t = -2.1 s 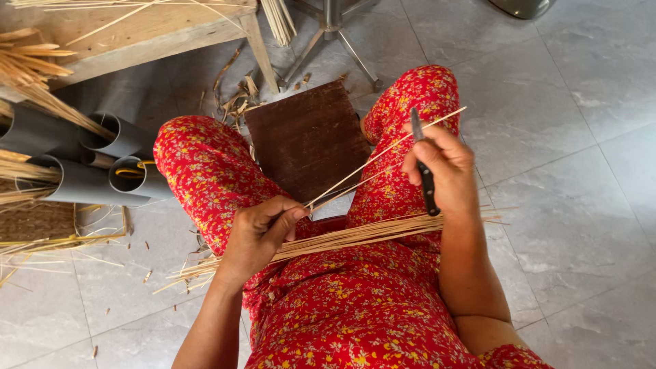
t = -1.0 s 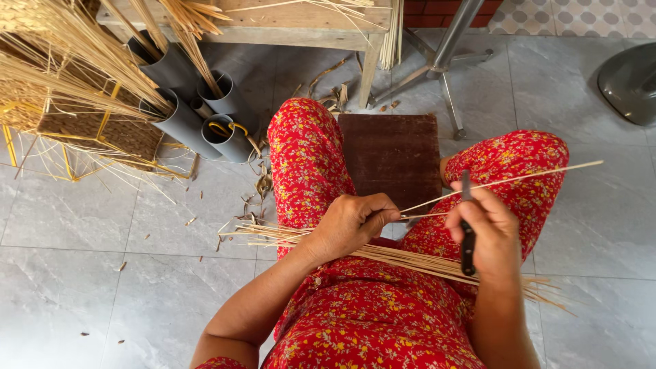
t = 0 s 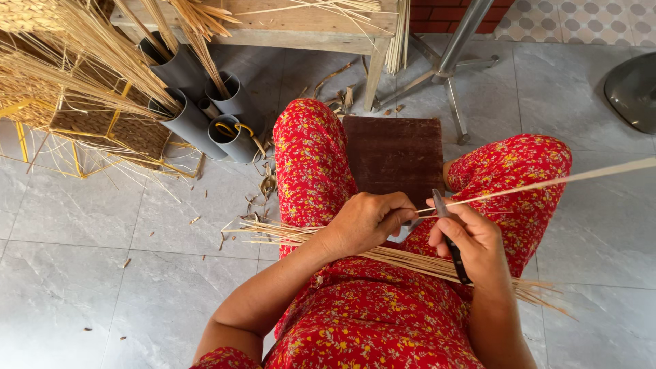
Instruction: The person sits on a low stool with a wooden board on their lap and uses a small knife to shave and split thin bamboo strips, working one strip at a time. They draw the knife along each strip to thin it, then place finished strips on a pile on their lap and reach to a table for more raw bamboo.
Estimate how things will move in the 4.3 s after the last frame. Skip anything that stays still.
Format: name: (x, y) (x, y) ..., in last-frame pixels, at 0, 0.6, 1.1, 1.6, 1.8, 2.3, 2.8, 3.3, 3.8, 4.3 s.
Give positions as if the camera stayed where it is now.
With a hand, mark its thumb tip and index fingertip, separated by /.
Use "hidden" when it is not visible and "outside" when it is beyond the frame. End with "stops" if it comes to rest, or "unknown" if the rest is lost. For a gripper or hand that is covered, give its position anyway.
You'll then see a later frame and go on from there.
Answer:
small black-handled knife: (450, 236) (551, 231) (444, 238) (505, 220) (541, 226) (448, 231) (511, 224) (510, 235) (486, 225) (509, 229)
long thin bamboo strip: (528, 187) (475, 203) (521, 183) (478, 191) (463, 182) (491, 177) (475, 193) (470, 166) (468, 192) hidden
left hand: (412, 215)/(412, 215) (379, 214)/(379, 217) (405, 214)/(408, 213) (380, 211)/(386, 211) (365, 205)/(370, 207) (396, 209)/(397, 211) (380, 211)/(381, 212) (373, 200)/(374, 202) (372, 212)/(374, 212) (205, 113)/(216, 117)
right hand: (442, 220)/(431, 201) (564, 207)/(566, 192) (436, 223)/(429, 198) (513, 201)/(506, 183) (558, 204)/(557, 185) (446, 214)/(437, 186) (518, 204)/(513, 181) (515, 217)/(511, 187) (490, 205)/(484, 186) (518, 208)/(510, 188)

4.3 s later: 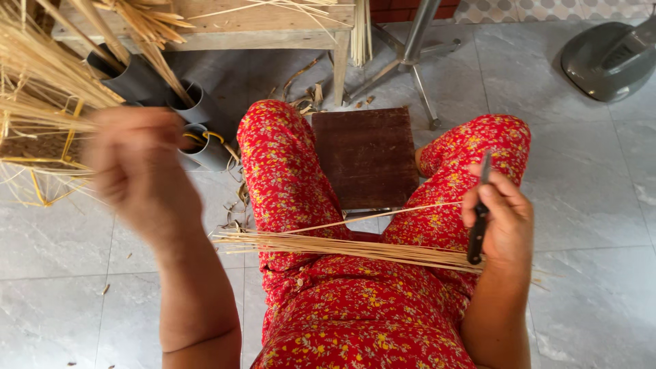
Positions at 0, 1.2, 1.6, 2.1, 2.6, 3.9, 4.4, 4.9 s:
small black-handled knife: (480, 209) (417, 212) (464, 198) (455, 216) (434, 204) (512, 201) (414, 209) (438, 201)
long thin bamboo strip: hidden (481, 162) (444, 168) (447, 138) (463, 161) (429, 167) (490, 168) (483, 159)
left hand: (146, 128)/(160, 130) (375, 187)/(379, 178) (349, 198)/(351, 200) (351, 186)/(354, 189) (369, 201)/(369, 196) (336, 200)/(341, 206) (367, 199)/(375, 194) (353, 202)/(360, 199)
right hand: (485, 188)/(476, 169) (414, 196)/(407, 172) (463, 179)/(460, 157) (455, 196)/(453, 167) (434, 188)/(422, 173) (519, 176)/(522, 154) (410, 195)/(401, 174) (438, 182)/(426, 170)

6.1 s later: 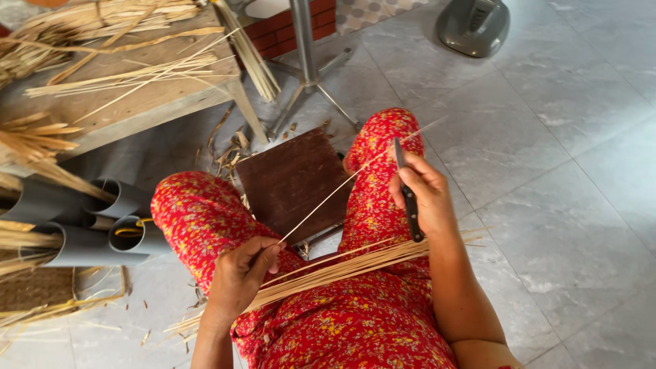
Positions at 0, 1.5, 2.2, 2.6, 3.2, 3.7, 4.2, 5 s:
small black-handled knife: (408, 191) (353, 219) (353, 229) (338, 233) (357, 224) (380, 195) (336, 230) (351, 220)
long thin bamboo strip: (354, 175) (367, 164) (384, 149) (402, 135) (395, 134) (392, 145) (424, 118) (392, 137)
left hand: (275, 249)/(280, 245) (293, 246)/(300, 247) (289, 237)/(298, 240) (290, 239)/(297, 238) (285, 233)/(292, 231) (278, 240)/(285, 238) (295, 229)/(301, 227) (286, 233)/(294, 229)
right hand: (403, 170)/(394, 149) (343, 204)/(328, 196) (348, 219)/(332, 192) (329, 221)/(316, 209) (348, 208)/(333, 185) (371, 176)/(359, 165) (328, 218)/(312, 199) (346, 213)/(334, 187)

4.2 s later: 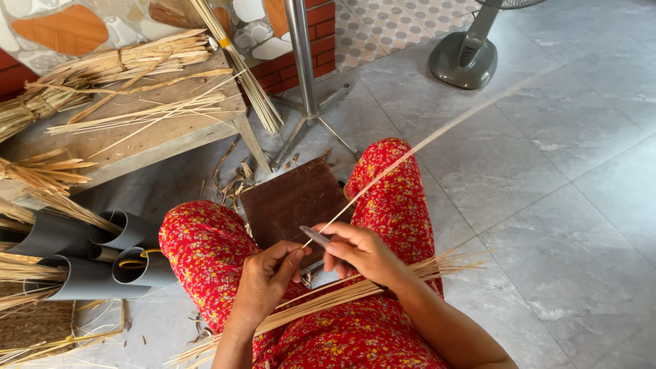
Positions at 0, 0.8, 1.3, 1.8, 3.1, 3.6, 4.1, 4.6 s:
small black-handled knife: (340, 255) (354, 245) (394, 217) (334, 255) (366, 240) (372, 250) (348, 260) (390, 224)
long thin bamboo strip: (420, 146) (391, 165) (385, 185) (405, 159) (411, 159) (390, 175) (401, 174) (381, 191)
left hand: (300, 255)/(306, 253) (291, 259)/(298, 255) (284, 268)/(290, 263) (299, 261)/(303, 255) (300, 267)/(304, 265) (298, 266)/(302, 260) (304, 260)/(304, 254) (275, 272)/(287, 277)
right hand: (332, 243)/(316, 225) (349, 238)/(337, 213) (385, 195)/(377, 184) (327, 247)/(312, 233) (356, 227)/(342, 218) (362, 235)/(347, 213) (335, 248)/(321, 235) (382, 203)/(373, 193)

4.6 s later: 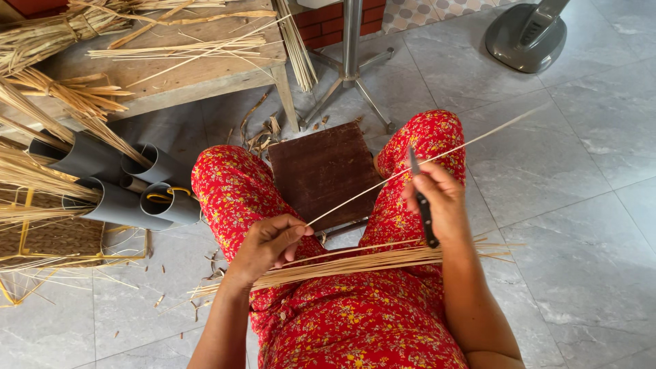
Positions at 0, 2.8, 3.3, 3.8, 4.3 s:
small black-handled knife: (422, 199) (399, 211) (400, 211) (419, 194) (400, 213)
long thin bamboo strip: (420, 164) (387, 183) (389, 182) (400, 181) (442, 153)
right hand: (418, 177)/(410, 164) (391, 192)/(378, 184) (394, 193)/(383, 185) (424, 186)/(415, 175) (398, 197)/(389, 184)

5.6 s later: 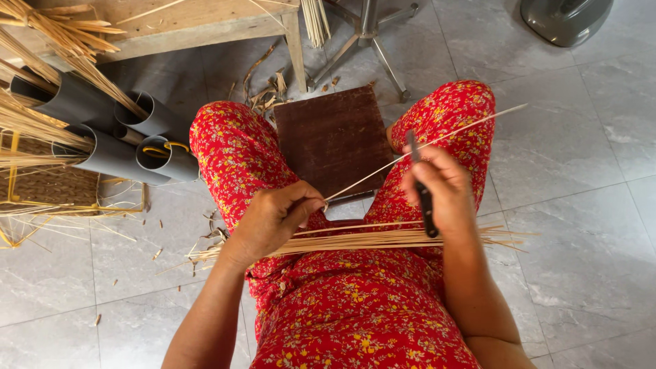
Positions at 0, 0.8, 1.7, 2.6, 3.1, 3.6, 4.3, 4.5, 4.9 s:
small black-handled knife: (422, 186) (473, 123) (426, 131) (466, 140) (486, 168) (399, 193) (424, 185) (460, 176) (404, 203)
long thin bamboo strip: (420, 148) (270, 109) outside hidden hidden hidden hidden hidden hidden
thin bamboo strip: (320, 230) (320, 230) (320, 230) (320, 230) (344, 187) (380, 149) (364, 159) (355, 168) (367, 169)
left hand: (317, 204)/(317, 203) (255, 117)/(260, 110) outside (342, 185)/(342, 179) (353, 206)/(352, 204) (355, 187)/(357, 176) (335, 189)/(337, 180) (322, 193)/(323, 187) (354, 184)/(354, 176)
right hand: (420, 165)/(411, 151) (478, 103)/(476, 90) (428, 121)/(416, 116) (482, 108)/(472, 116) (497, 145)/(485, 138) (394, 178)/(385, 161) (421, 166)/(411, 152) (465, 152)/(462, 136) (403, 189)/(393, 164)

